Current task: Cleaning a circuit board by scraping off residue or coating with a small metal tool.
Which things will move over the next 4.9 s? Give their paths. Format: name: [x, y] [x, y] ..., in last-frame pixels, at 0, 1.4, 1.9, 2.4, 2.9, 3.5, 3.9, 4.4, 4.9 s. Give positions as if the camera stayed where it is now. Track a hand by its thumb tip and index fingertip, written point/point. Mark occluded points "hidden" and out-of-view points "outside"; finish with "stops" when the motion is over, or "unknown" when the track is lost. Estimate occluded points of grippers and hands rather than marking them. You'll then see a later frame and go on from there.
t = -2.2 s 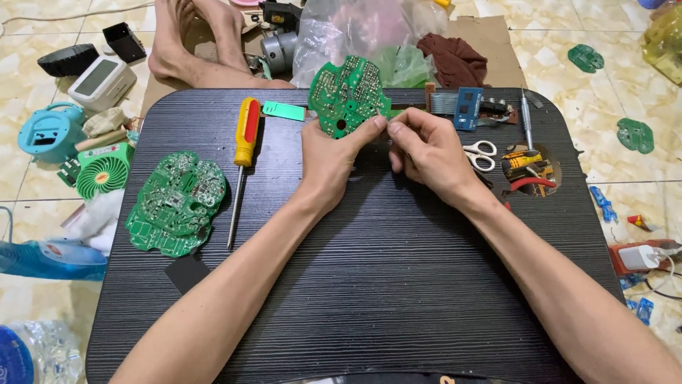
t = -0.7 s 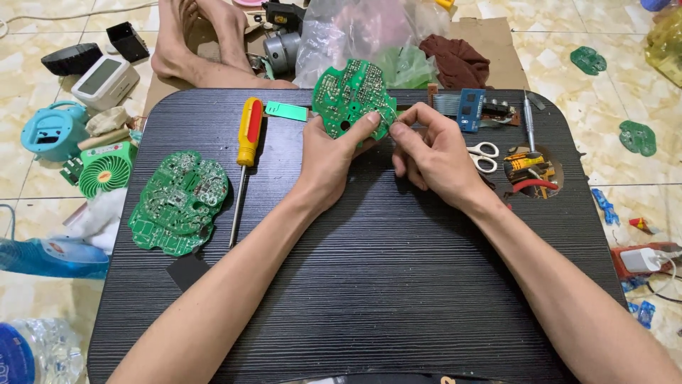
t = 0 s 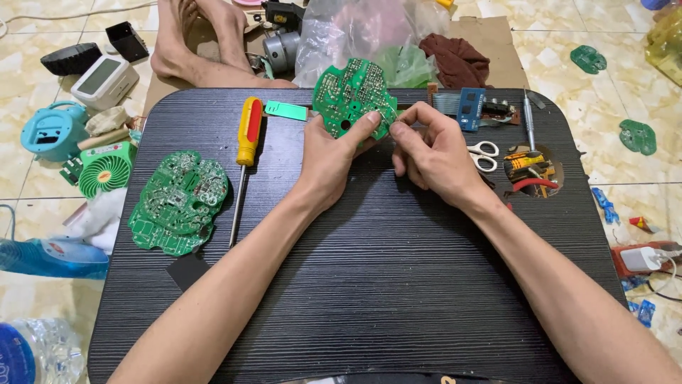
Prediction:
small thin metal scraping tool: [390, 122] [391, 121] [390, 120] [389, 120] [392, 120] [388, 124] [414, 108] [397, 133] [398, 117]
left hand: [381, 113]/[370, 111] [378, 114]/[368, 113] [378, 114]/[366, 114] [378, 117]/[370, 114] [374, 126]/[370, 122] [375, 130]/[369, 128] [386, 118]/[364, 105] [380, 135]/[373, 113] [356, 100]/[360, 96]
right hand: [398, 127]/[392, 132] [397, 126]/[392, 131] [395, 124]/[391, 131] [395, 125]/[393, 133] [394, 130]/[396, 138] [389, 133]/[394, 138] [396, 121]/[400, 112] [389, 128]/[387, 124] [395, 118]/[389, 113]

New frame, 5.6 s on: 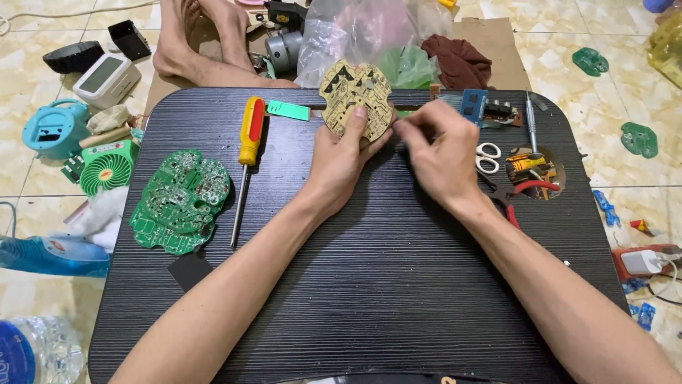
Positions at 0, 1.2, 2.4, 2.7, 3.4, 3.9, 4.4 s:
green circuit board with tan back: [356, 100] [345, 106] [357, 108] [369, 99] [367, 102] [363, 102] [370, 103]
small thin metal scraping tool: [397, 117] hidden hidden hidden hidden [411, 106] [423, 100]
left hand: [360, 104]/[368, 100] [352, 97]/[342, 100] [368, 104]/[349, 95] [347, 88]/[361, 84] [366, 103]/[361, 102] [360, 101]/[357, 104] [381, 108]/[371, 107]
right hand: [400, 124]/[402, 126] [404, 121]/[399, 113] [390, 140]/[383, 120] [395, 130]/[393, 123] [403, 114]/[397, 121] [410, 112]/[402, 109] [422, 105]/[414, 100]

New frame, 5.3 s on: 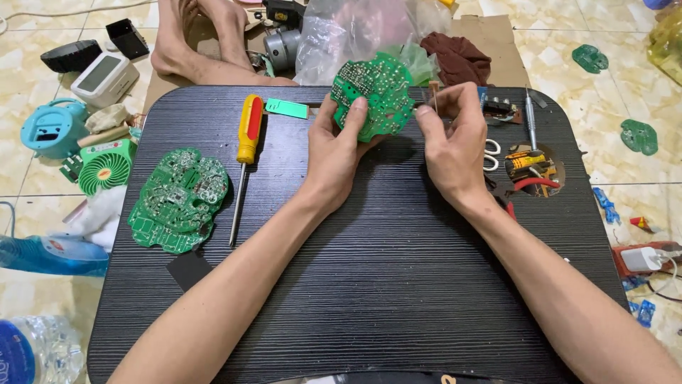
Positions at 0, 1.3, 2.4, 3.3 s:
green circuit board with tan back: [373, 97] [361, 102] [381, 121] [367, 110]
small thin metal scraping tool: [435, 100] [404, 117] [427, 92] [409, 114]
left hand: [362, 99]/[359, 88] [357, 97]/[361, 99] [395, 121]/[378, 118] [367, 108]/[369, 100]
right hand: [423, 107]/[430, 100] [404, 123]/[406, 124] [421, 100]/[418, 104] [401, 126]/[402, 132]

